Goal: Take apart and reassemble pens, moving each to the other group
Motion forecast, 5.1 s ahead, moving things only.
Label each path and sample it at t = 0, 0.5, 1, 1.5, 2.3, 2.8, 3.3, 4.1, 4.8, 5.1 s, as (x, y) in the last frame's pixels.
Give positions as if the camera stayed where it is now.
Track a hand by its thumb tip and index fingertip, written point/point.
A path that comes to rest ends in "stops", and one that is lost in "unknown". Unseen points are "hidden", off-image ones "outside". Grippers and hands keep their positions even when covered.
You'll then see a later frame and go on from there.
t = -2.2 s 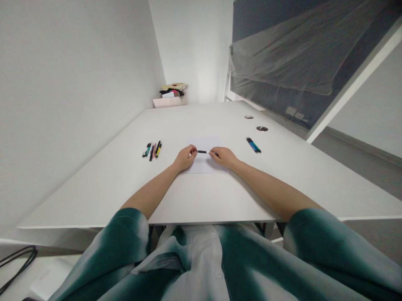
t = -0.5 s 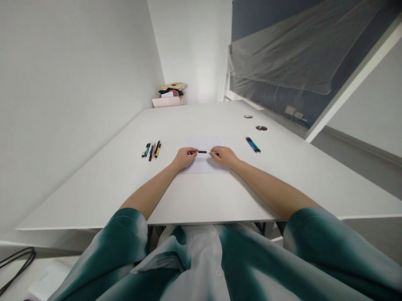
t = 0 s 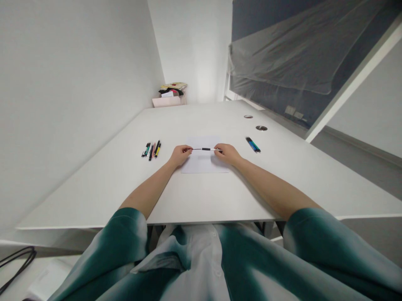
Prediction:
thin pen ink refill: (196, 149) (190, 146) (198, 150) (201, 152) (204, 154) (205, 154) (206, 154) stops
left hand: (191, 151)/(193, 151) (185, 149)/(187, 149) (192, 152)/(194, 152) (194, 154)/(197, 153) (197, 156)/(199, 156) (200, 156)/(203, 156) (194, 155)/(195, 155) (194, 158)/(196, 152) (186, 154)/(187, 152) (185, 154)/(187, 152)
right hand: (215, 152)/(213, 151) (220, 149)/(218, 146) (215, 151)/(213, 151) (211, 153)/(208, 151) (209, 156)/(208, 155) (206, 158)/(205, 158) (208, 157)/(208, 158) (208, 157)/(208, 158) (224, 149)/(222, 150) (224, 149)/(221, 150)

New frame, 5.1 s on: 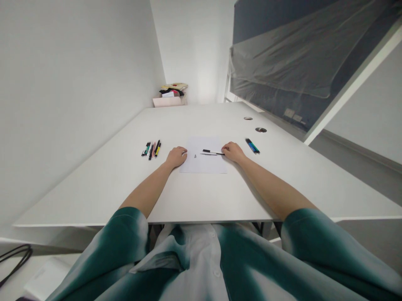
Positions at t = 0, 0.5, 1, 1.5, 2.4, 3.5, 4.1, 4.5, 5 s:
left hand: (185, 154)/(187, 152) (185, 154)/(187, 152) (185, 154)/(187, 152) (185, 154)/(187, 152) (202, 158)/(202, 159) (194, 154)/(195, 154) (195, 154)/(195, 155) (198, 155)/(199, 156) (198, 156)/(201, 154)
right hand: (223, 150)/(221, 151) (223, 149)/(221, 150) (211, 155)/(209, 156) (210, 157)/(209, 157) (204, 157)/(203, 158) (209, 154)/(208, 155) (209, 154)/(208, 156) stops

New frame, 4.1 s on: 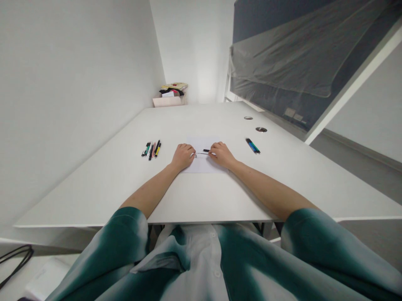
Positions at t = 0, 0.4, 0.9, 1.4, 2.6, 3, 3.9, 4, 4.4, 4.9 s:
right hand: (209, 154)/(208, 156) (207, 156)/(205, 158) (207, 156)/(205, 157) (210, 155)/(208, 156) (208, 156)/(206, 158) (207, 156)/(206, 158) (205, 157)/(202, 157) (206, 155)/(203, 153) (216, 150)/(214, 149) (216, 151)/(214, 151)

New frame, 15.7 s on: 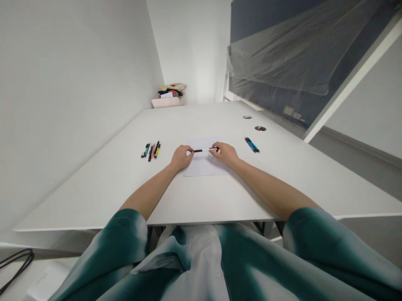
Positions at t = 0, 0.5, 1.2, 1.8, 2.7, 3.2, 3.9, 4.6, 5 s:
white pen with black grip: (205, 150) (205, 148) (205, 147) (215, 147) (219, 146) (219, 146) (215, 147) (206, 148) (206, 148)
left hand: (192, 153)/(194, 153) (195, 156)/(195, 156) (194, 154)/(195, 154) (202, 157)/(202, 157) (198, 160)/(196, 156) (197, 160)/(196, 157) (202, 157)/(203, 157) (195, 155)/(196, 156) (195, 155)/(196, 155)
right hand: (210, 151)/(211, 148) (214, 142)/(214, 142) (218, 141)/(215, 141) (202, 151)/(203, 154) (210, 152)/(212, 154) (211, 151)/(212, 153) (203, 151)/(205, 154) (217, 139)/(212, 144) (217, 141)/(212, 143)

